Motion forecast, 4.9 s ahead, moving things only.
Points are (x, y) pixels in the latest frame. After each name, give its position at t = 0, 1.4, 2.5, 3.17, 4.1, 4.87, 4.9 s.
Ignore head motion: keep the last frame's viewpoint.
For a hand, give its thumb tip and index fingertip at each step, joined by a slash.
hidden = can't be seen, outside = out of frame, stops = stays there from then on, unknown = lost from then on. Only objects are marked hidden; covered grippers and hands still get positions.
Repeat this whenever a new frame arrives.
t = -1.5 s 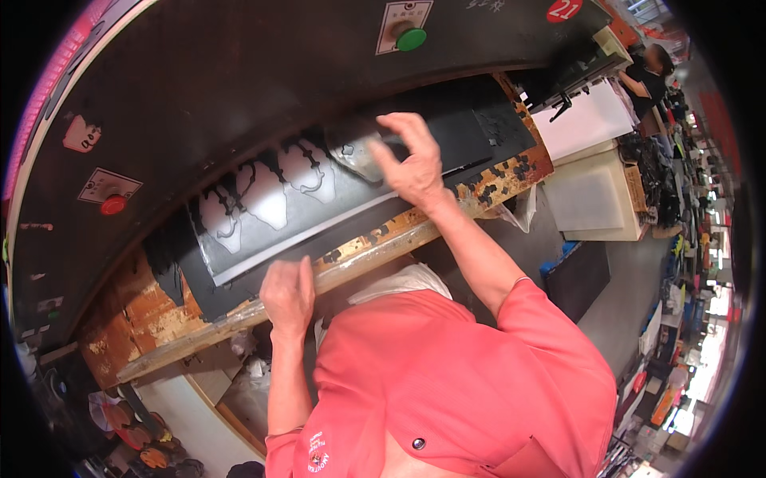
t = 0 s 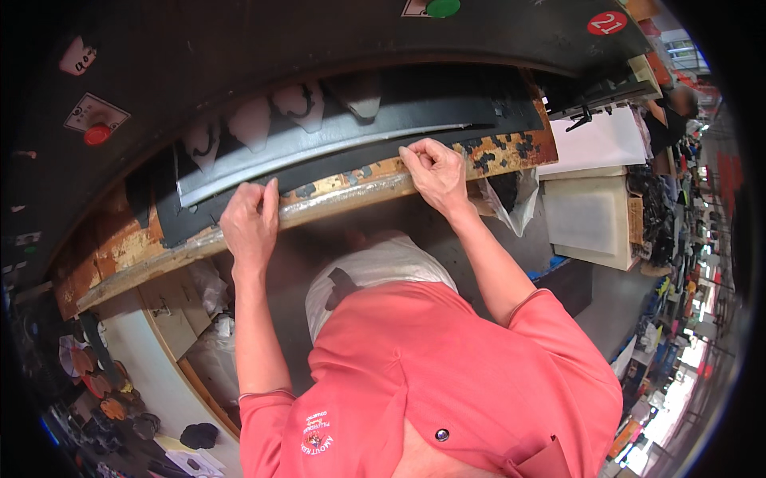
sole-shaped metal cutting die: (357, 91) (389, 55) (395, 60) (538, 66) (490, 72) (512, 90) (512, 90)
black sheet with cutouts: (329, 119) (329, 119) (329, 119) (329, 119) (340, 119) (314, 136) (312, 134)
worn wooden sliding press table: (305, 191) (272, 244) stops
black cut sole piece: hidden (377, 78) (144, 177) (139, 183) stops
left hand: (272, 184)/(263, 201) (382, 96)/(383, 85) (136, 207)/(138, 207) (187, 173)/(171, 171) (181, 135)/(183, 148) (137, 144)/(144, 155) (136, 145)/(142, 156)
right hand: (405, 153)/(411, 158) (392, 67)/(391, 55) (413, 74)/(411, 56) (568, 93)/(535, 55) (468, 80)/(489, 78) (441, 57)/(459, 65) (437, 56)/(456, 62)

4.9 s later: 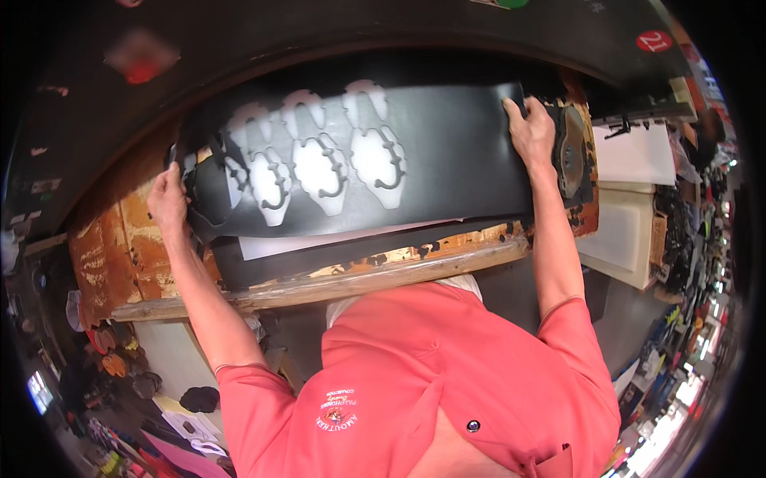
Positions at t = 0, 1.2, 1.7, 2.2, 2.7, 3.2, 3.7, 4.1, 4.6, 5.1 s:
sole-shaped metal cutting die: (572, 152) (556, 139) (426, 123) (428, 124) (427, 147) (427, 122) (426, 97) (426, 78) (436, 111) (452, 131)
black sheet with cutouts: (365, 158) (386, 159) (377, 153) (366, 146) stops
worn wooden sliding press table: (323, 269) (323, 269) (323, 269) (323, 269) (342, 233) (278, 198) (264, 135) (264, 159) (248, 243) (247, 264)
left hand: (174, 163)/(182, 174) (396, 186)/(391, 160) unknown
right hand: (506, 101)/(522, 108) (542, 170)/(561, 151) (410, 168)/(436, 133) (417, 174)/(444, 133) (416, 175)/(445, 129) (499, 150)/(498, 144) (482, 97)/(484, 93) (492, 114)/(492, 116) (436, 137)/(456, 96) (458, 150)/(463, 115)

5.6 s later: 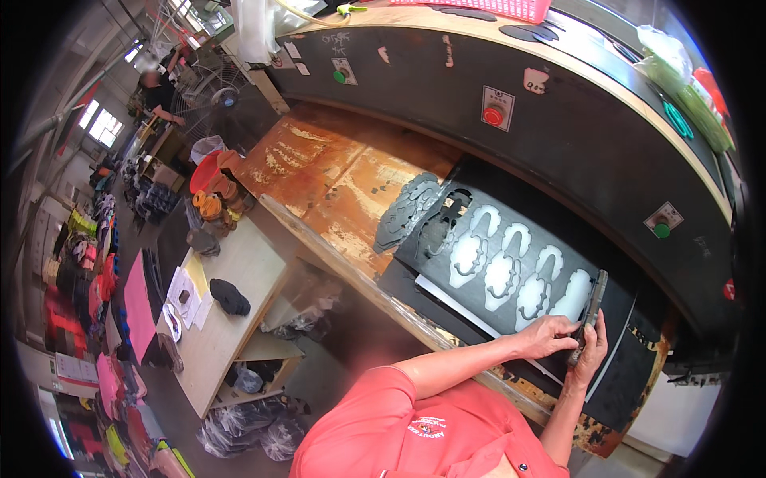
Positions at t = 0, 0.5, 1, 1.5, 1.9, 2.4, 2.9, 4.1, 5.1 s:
sole-shaped metal cutting die: (590, 314) (593, 316) (593, 316) (589, 315) (594, 317) (607, 318) (606, 318) (604, 320) hidden
worn wooden sliding press table: (401, 281) (401, 281) (401, 281) (401, 281) (401, 281) (401, 281) (401, 281) (453, 344) (496, 310)
black cut sole piece: (580, 323) (576, 316) (530, 269) (414, 202) (411, 209) stops
left hand: (573, 345)/(583, 328) (561, 317)/(562, 314) (498, 272)/(501, 284) (389, 210)/(389, 212) (385, 209)/(379, 202) (545, 316)/(557, 296) (545, 316)/(556, 300) (491, 364)/(492, 363) (506, 345)/(493, 341)
right hand: (589, 327)/(596, 308) (593, 325)/(597, 306) (593, 328)/(600, 312) (588, 329)/(599, 312) (587, 330)/(598, 314) (576, 337)/(602, 322) (576, 335)/(602, 318) (572, 333)/(597, 318) (583, 369)/(579, 376)

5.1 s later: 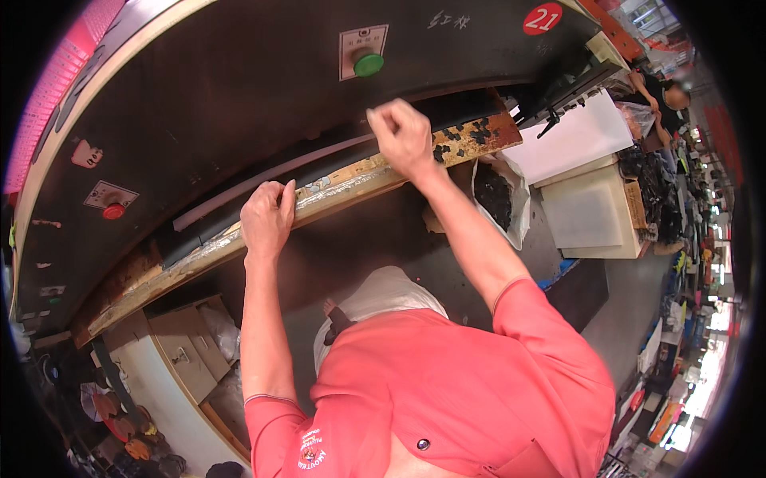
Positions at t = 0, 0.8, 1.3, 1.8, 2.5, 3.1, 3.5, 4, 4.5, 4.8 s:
sole-shaped metal cutting die: hidden hidden (336, 78) (352, 56) (362, 62) (364, 64) (369, 67) (368, 66) (364, 64) (370, 51)
worn wooden sliding press table: (299, 189) (291, 198) (283, 243) (257, 277) stops
black cut sole piece: hidden hidden hidden hidden (385, 89) (349, 85) (194, 119) (136, 195) stops
left hand: (292, 183)/(281, 195) (295, 185)/(283, 197) (313, 175)/(306, 173) (339, 141)/(331, 116) (399, 110)/(388, 103) (329, 92)/(333, 94) (188, 146)/(193, 142) (137, 232)/(143, 235) (139, 223)/(129, 229) (302, 175)/(286, 138)
right hand: (372, 114)/(379, 123) (372, 144)/(378, 148) (337, 117)/(355, 80) (365, 93)/(373, 77) (393, 78)/(390, 71) (398, 70)/(389, 67) (406, 73)/(396, 70) (403, 73)/(396, 70) (391, 81)/(394, 70) (397, 69)/(390, 64)

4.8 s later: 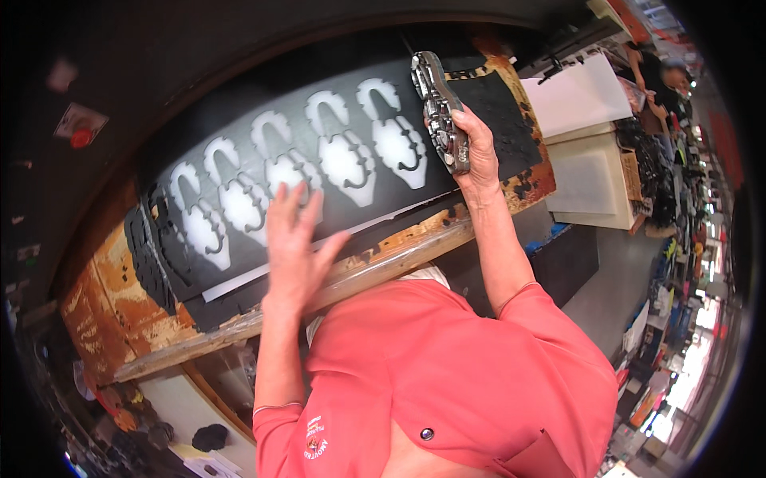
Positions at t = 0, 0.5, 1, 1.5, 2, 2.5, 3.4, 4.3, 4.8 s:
sole-shaped metal cutting die: (440, 112) (500, 130) (500, 110) (500, 120) stops
black sheet with cutouts: (314, 161) (314, 161) (314, 161) (296, 165) (292, 164) (293, 166) (303, 170) (333, 169) (337, 178)
white cutting board: (353, 231) (353, 231) (353, 231) (353, 231) (328, 235) (325, 231) (350, 234) stops
left hand: (340, 235)/(320, 195) (350, 232)/(336, 203) (202, 233)/(179, 225) (193, 244)/(184, 252) (180, 249)/(176, 268) (173, 245)/(174, 260) (203, 261)/(208, 272) (202, 241)/(187, 232) (211, 246)/(191, 237)
right hand: (453, 113)/(439, 95) (530, 129)/(500, 104) (481, 121)/(497, 103) (440, 148)/(460, 133) (456, 179)/(468, 166) (456, 173)/(450, 177) (463, 149)/(474, 123) (498, 165)/(494, 168) (496, 158)/(497, 164)

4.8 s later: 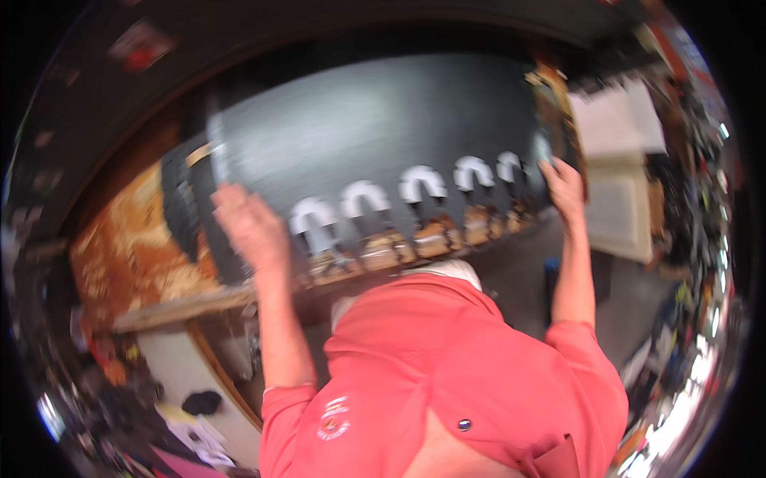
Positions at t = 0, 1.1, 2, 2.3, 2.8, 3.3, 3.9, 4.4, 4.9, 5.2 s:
sole-shaped metal cutting die: (551, 119) (550, 126) (264, 138) (254, 139) (228, 140) (229, 152) (231, 178) hidden hidden hidden
black sheet with cutouts: (389, 155) (391, 158) (369, 162) stops
worn wooden sliding press table: (329, 263) (329, 263) (329, 263) (329, 263) (329, 263) (329, 263) (293, 267) (313, 245) (310, 237) (308, 238)
left hand: (253, 198)/(233, 185) (240, 205)/(225, 192) (244, 217)/(236, 188) (245, 215)/(237, 188) (249, 214)/(237, 187) (248, 211)/(236, 185) (264, 249)/(264, 256) (269, 241)/(267, 252) (274, 243)/(269, 260) (282, 248)/(277, 263)
right hand: (542, 162)/(541, 169) (541, 117)/(558, 106) (299, 175)/(291, 118) (295, 185)/(282, 135) (252, 180)/(251, 135) (272, 207)/(250, 143) (331, 135)/(333, 121) (434, 168)/(439, 178) (433, 172)/(439, 179) (447, 165)/(447, 173)

